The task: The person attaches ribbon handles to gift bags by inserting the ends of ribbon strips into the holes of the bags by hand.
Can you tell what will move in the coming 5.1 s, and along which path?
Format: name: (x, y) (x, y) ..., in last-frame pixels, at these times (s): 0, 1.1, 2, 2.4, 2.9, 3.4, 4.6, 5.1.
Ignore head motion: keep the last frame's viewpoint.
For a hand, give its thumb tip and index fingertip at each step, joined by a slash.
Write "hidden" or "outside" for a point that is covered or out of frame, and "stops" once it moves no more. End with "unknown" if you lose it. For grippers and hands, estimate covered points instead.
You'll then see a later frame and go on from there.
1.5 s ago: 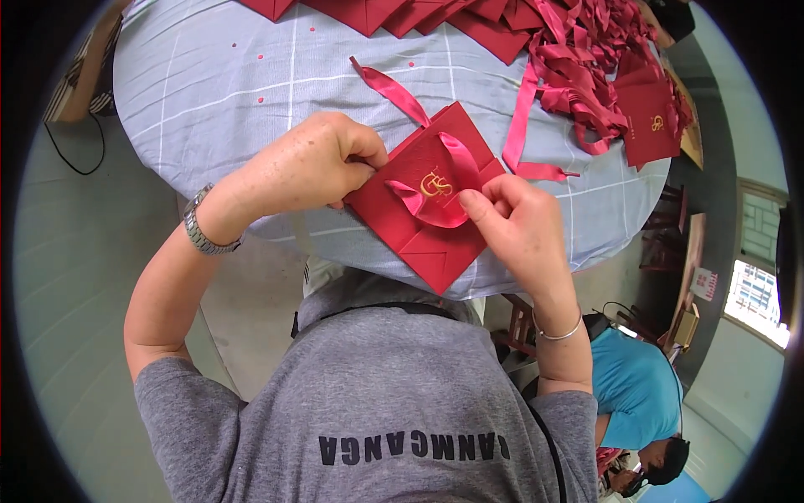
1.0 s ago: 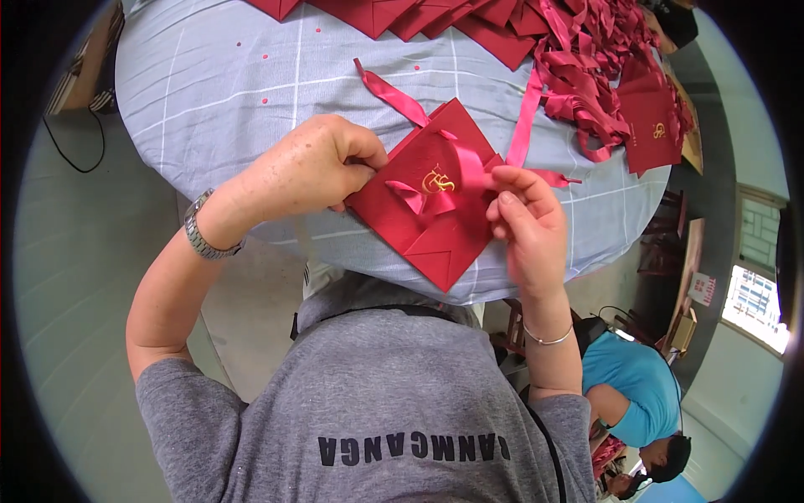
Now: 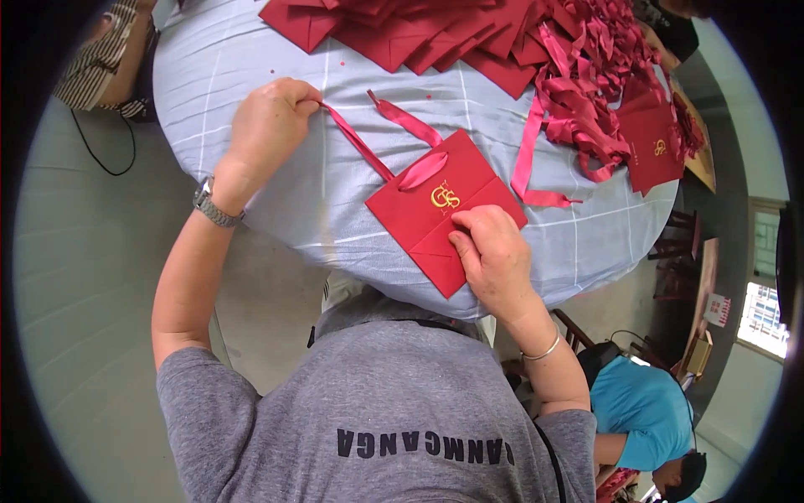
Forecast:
red gift bag with gold logo: (446, 211) (424, 219) (404, 241) (414, 244) (420, 242) (425, 243) stops
pink satin ribbon strip: (422, 171) (349, 188) (399, 133) stops
pink satin ribbon strip: (525, 157) (586, 180) (575, 229) (568, 256) (556, 243) (543, 235) (448, 178) (443, 179)
left hand: (310, 100)/(313, 95) (431, 147)/(437, 138) (284, 217)/(306, 208) (412, 204)/(417, 167) (428, 189)/(435, 185) stops
right hand: (457, 235)/(460, 221) (589, 148)/(585, 126) (486, 203)/(483, 191) (471, 215)/(468, 203) (459, 195)/(463, 189) (453, 195)/(458, 189) (457, 183)/(461, 177) (453, 185)/(456, 177)

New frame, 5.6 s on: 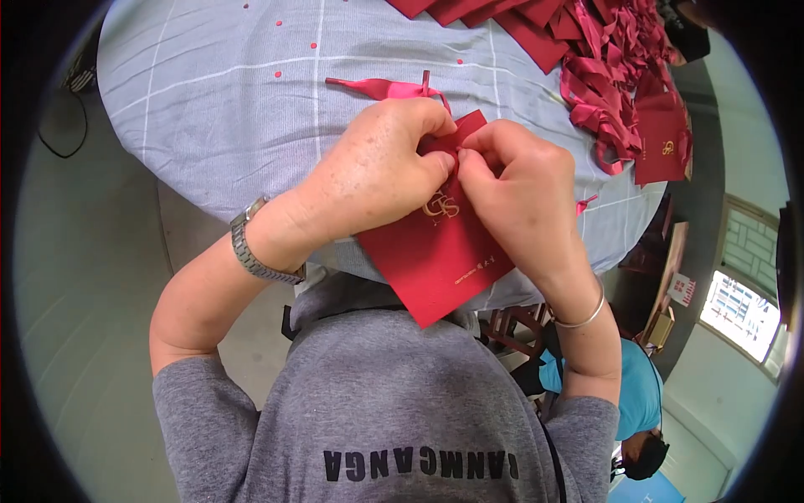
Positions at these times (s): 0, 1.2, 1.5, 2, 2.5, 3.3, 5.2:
pink satin ribbon strip: (582, 206) (463, 154) (578, 196) (490, 202) (513, 230) (502, 226) (588, 231)
left hand: (443, 156)/(446, 139) (447, 164)/(453, 150) (437, 157)/(443, 146) (433, 160)/(442, 147) (433, 160)/(444, 151) (425, 155)/(452, 115) (446, 121)/(469, 101)
right hand: (469, 152)/(472, 145) (469, 163)/(477, 155) (461, 162)/(473, 165) (474, 166)/(475, 164) (484, 163)/(481, 159) (464, 169)/(467, 161) (463, 156)/(474, 132)

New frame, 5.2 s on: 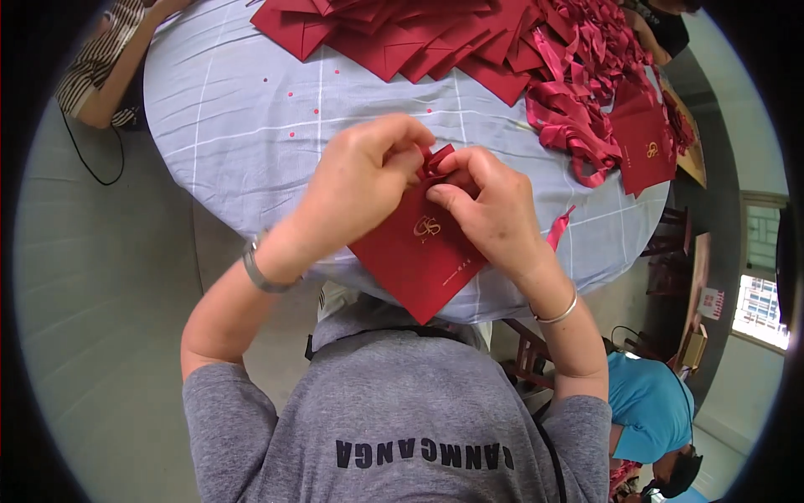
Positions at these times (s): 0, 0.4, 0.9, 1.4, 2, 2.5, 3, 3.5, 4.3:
red gift bag with gold logo: (427, 239) (433, 243) (445, 258) (449, 263) (429, 210) (433, 214) (441, 224) (437, 240) (431, 245)
pink satin ribbon strip: (554, 235) (561, 237) (469, 201) (468, 209) (492, 191) (488, 195) (446, 237) (463, 188) (432, 260)
left hand: (416, 161)/(432, 142) (434, 180)/(448, 172) (372, 131)/(381, 123) (400, 248)/(390, 230) (374, 190)/(357, 182) (371, 197)/(371, 180) (383, 195)/(384, 180) (382, 207)/(387, 192) (379, 205)/(386, 199)
right hand: (437, 188)/(444, 167) (450, 197)/(459, 173) (451, 218)/(465, 186) (456, 219)/(459, 180) (570, 280)/(572, 239) (573, 324)/(568, 291) (462, 222)/(450, 209) (422, 223)/(427, 227) (416, 221)/(420, 233)

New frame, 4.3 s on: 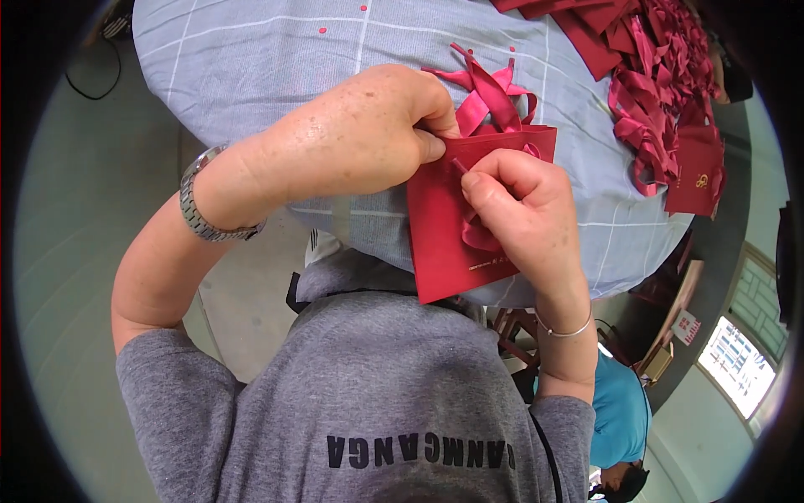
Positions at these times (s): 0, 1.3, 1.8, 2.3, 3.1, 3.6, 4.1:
red gift bag with gold logo: (480, 214) (483, 201) (482, 207) (479, 202) (494, 198) (523, 200) (523, 188)
pink satin ribbon strip: (477, 233) (504, 91) (543, 157) (542, 149) (521, 93) (568, 158) (526, 200)
left hand: (426, 146)/(433, 139) (441, 128)/(445, 113) (439, 145)/(438, 148) (436, 140)/(436, 140) (453, 126)/(459, 122) (474, 122)/(491, 121) (442, 133)/(461, 134)
right hand: (469, 179)/(469, 194) (473, 160)/(482, 169) (476, 185)/(479, 184) (474, 169)/(477, 173) (487, 147)/(491, 154) (495, 170)/(506, 182) (580, 205)/(596, 185)

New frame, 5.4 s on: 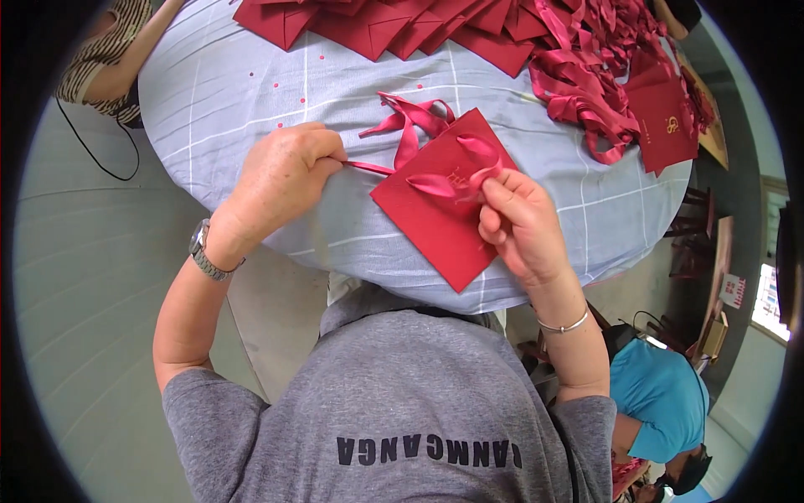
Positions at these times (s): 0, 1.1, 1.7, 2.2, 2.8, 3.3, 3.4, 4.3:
red gift bag with gold logo: (452, 201) (456, 199) (456, 201) (454, 200) (472, 205) (498, 196) (589, 120) (660, 113)
pink satin ribbon strip: (406, 142) (406, 142) (406, 142) (406, 142) (406, 142) (377, 149) hidden hidden
pink satin ribbon strip: (470, 186) (426, 162) (430, 163) (426, 162) (436, 156) (440, 124) (568, 37) hidden
left hand: (330, 163)/(331, 159) (387, 92)/(390, 86) (347, 82)/(358, 60) (345, 134)/(348, 136) (306, 180)/(309, 141) (311, 207)/(315, 198) (309, 204)/(313, 195) (301, 200)/(306, 193)
right hand: (497, 176)/(483, 171) (453, 208)/(442, 197) (453, 209)/(441, 201) (454, 210)/(445, 202) (463, 243)/(453, 220) (520, 180)/(521, 155) (610, 146)/(624, 131) (644, 152)/(674, 127)

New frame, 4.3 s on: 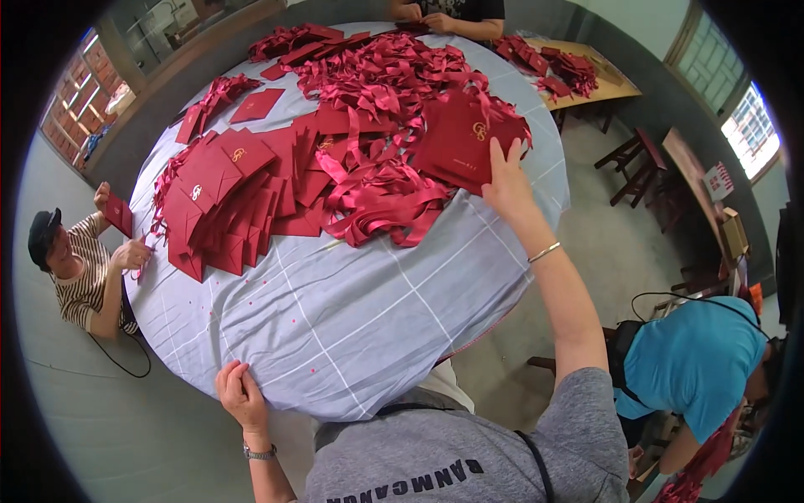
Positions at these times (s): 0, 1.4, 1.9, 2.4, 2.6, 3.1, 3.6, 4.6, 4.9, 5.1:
bunch of pink satin ribbons: (387, 201) (371, 200) (386, 185) (381, 180) (385, 155) (381, 196) (388, 196) stops
red gift bag with gold logo: hidden hidden hidden hidden hidden hidden (187, 225) (292, 297) (327, 314) (322, 319)
pink satin ribbon strip: hidden hidden hidden hidden hidden hidden (346, 218) (395, 237) (407, 238) (412, 242)
left hand: (243, 372)/(244, 368) (275, 404)/(250, 383) (281, 403)/(256, 381) unknown
right hand: (488, 185)/(495, 137) (388, 224)/(351, 206) (371, 170)/(386, 164) (386, 168)/(377, 160) (397, 133)/(396, 121) (367, 173)/(348, 163) (345, 259)/(337, 255) (351, 246)/(346, 241) stops

